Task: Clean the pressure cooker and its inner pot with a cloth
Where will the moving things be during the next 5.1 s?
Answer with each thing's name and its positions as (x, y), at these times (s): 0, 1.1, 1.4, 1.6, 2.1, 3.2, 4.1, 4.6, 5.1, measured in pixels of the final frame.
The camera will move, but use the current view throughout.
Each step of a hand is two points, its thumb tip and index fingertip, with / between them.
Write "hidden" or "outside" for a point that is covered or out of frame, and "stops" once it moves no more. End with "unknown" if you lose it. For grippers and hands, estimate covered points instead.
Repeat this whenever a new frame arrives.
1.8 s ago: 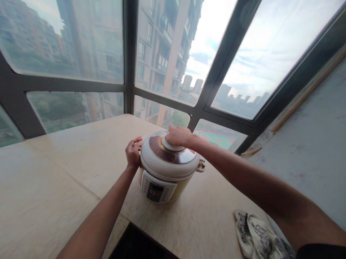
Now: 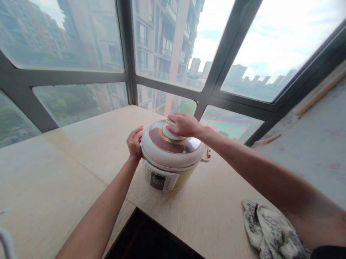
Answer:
left hand: (142, 133)/(143, 130) (142, 133)/(143, 130) (143, 132)/(143, 129) (144, 131)/(144, 129) (200, 164)/(205, 164) (224, 214)/(230, 209) (186, 193)/(195, 196) (139, 129)/(138, 134) (141, 130)/(142, 137)
right hand: (168, 126)/(170, 124) (168, 126)/(168, 123) (167, 126)/(171, 115) (177, 133)/(181, 118) (228, 190)/(225, 181) (229, 210)/(223, 204) (227, 208)/(223, 204) (218, 158)/(212, 156) (204, 148)/(203, 153)

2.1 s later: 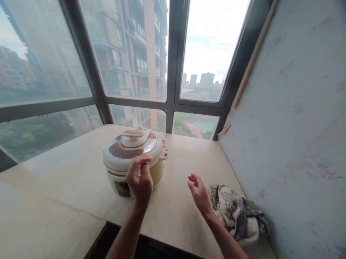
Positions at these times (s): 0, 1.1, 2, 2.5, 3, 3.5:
left hand: (145, 162)/(150, 162) (192, 203)/(198, 198) (137, 190)/(144, 190) (100, 147)/(102, 151) (106, 147)/(108, 153) (105, 146)/(107, 155)
right hand: (189, 180)/(189, 174) (195, 198)/(191, 195) (192, 197)/(192, 195) (168, 155)/(171, 155) (160, 150)/(164, 154) (165, 150)/(170, 146)

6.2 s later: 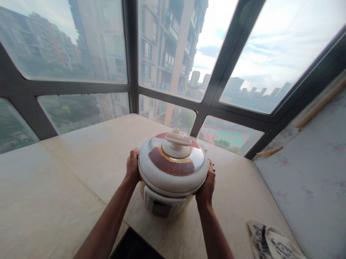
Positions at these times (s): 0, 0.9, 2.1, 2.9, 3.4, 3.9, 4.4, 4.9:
white and maroon pressure cooker lid: (173, 160) (279, 207) (320, 218) stops
gold and white pressure cooker body: (169, 195) (276, 253) (296, 254) stops
right hand: (207, 166)/(202, 169) outside/(335, 223) unknown

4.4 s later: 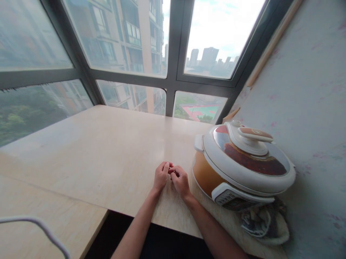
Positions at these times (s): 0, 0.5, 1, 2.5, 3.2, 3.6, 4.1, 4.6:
white and maroon pressure cooker lid: (248, 155) (248, 155) (248, 155) (248, 155) (230, 151) (182, 149) (99, 139) (81, 134)
gold and white pressure cooker body: (234, 183) (234, 183) (234, 183) (234, 183) (223, 184) (178, 183) (106, 172) (93, 166)
left hand: (169, 163)/(172, 167) (169, 163)/(171, 167) (167, 169)/(169, 172) (186, 159)/(185, 162) (192, 145)/(187, 154) (144, 144)/(143, 154) (58, 143)/(56, 150) unknown
right hand: (172, 173)/(167, 173) (172, 173)/(167, 173) (172, 173)/(167, 174) (307, 185)/(299, 179) (276, 164)/(277, 163) (222, 157)/(225, 156) (134, 141)/(148, 144) (120, 147)/(132, 141)

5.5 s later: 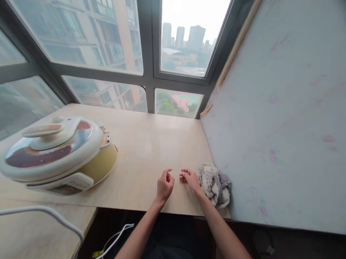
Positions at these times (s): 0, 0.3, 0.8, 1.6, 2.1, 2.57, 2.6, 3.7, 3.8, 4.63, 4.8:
gray and cream patterned cloth: (215, 186) (215, 186) (215, 186) (215, 186) (215, 186) (215, 186) (215, 186) (208, 184) (206, 183) (194, 173) (193, 171)
left hand: (171, 176)/(172, 172) (169, 180)/(171, 179) (167, 183)/(170, 183) stops
right hand: (180, 172)/(180, 170) (185, 171)/(183, 170) (182, 174)/(180, 173) (182, 175)/(179, 174) (182, 175)/(180, 174) (182, 175)/(179, 174) (182, 175)/(179, 174) (195, 185)/(205, 170) (195, 182)/(203, 169) (189, 179)/(199, 163) (193, 173)/(199, 162)

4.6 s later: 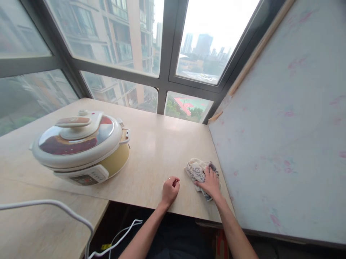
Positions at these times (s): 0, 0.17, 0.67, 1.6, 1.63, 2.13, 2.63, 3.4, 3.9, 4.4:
gray and cream patterned cloth: (202, 176) (202, 174) (190, 161) (119, 142) (118, 142) (46, 151) (56, 115) (138, 154) (178, 167) (212, 184)
left hand: (176, 183)/(179, 183) (176, 184)/(179, 183) (170, 185)/(173, 183) (53, 144)/(49, 139) (53, 144)/(50, 139) (57, 149)/(49, 145) (48, 146)/(49, 141) (48, 145)/(49, 140) (48, 143)/(46, 140) (140, 164)/(144, 163)
right hand: (197, 181)/(207, 167) (201, 176)/(207, 166) (189, 159)/(192, 159) (129, 144)/(119, 140) (129, 145)/(120, 143) (76, 151)/(50, 139) (62, 113)/(66, 110) (147, 150)/(142, 152) (180, 164)/(176, 161) (214, 177)/(212, 180)

